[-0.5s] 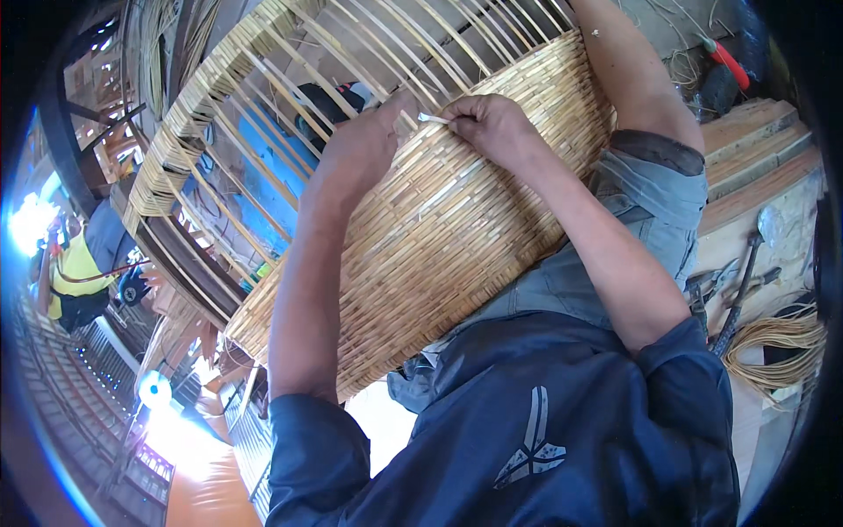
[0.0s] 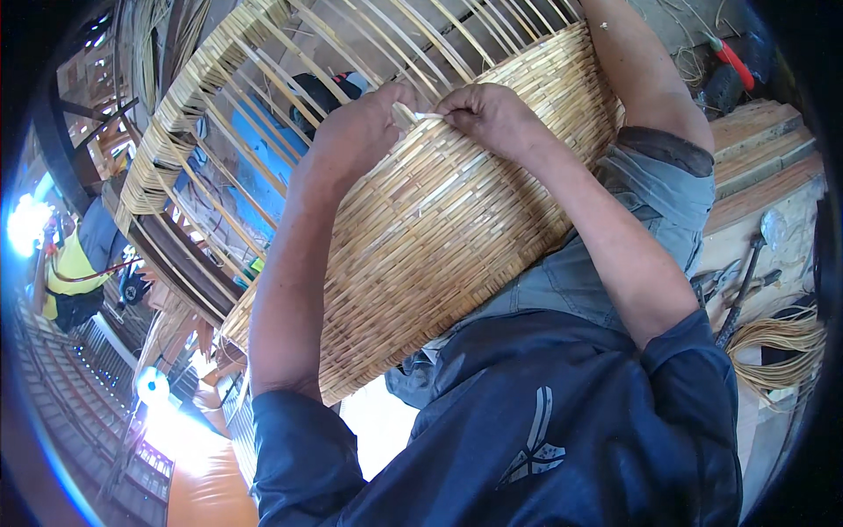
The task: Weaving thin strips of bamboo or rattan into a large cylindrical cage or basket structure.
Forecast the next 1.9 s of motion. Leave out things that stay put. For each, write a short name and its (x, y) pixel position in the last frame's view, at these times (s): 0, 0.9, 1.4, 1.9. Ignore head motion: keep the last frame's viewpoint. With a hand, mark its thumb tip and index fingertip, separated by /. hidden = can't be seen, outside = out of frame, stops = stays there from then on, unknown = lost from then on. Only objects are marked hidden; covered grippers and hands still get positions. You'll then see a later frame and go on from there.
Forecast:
thin pale rattan weaving strip: (424, 117) (435, 113) (347, 183) (295, 238)
left hand: (394, 132)/(405, 105) (393, 127)/(399, 89) (290, 244)/(291, 239) (264, 217)/(261, 232)
right hand: (451, 119)/(442, 111) (464, 105)/(449, 99) (373, 187)/(369, 180) (308, 234)/(305, 231)

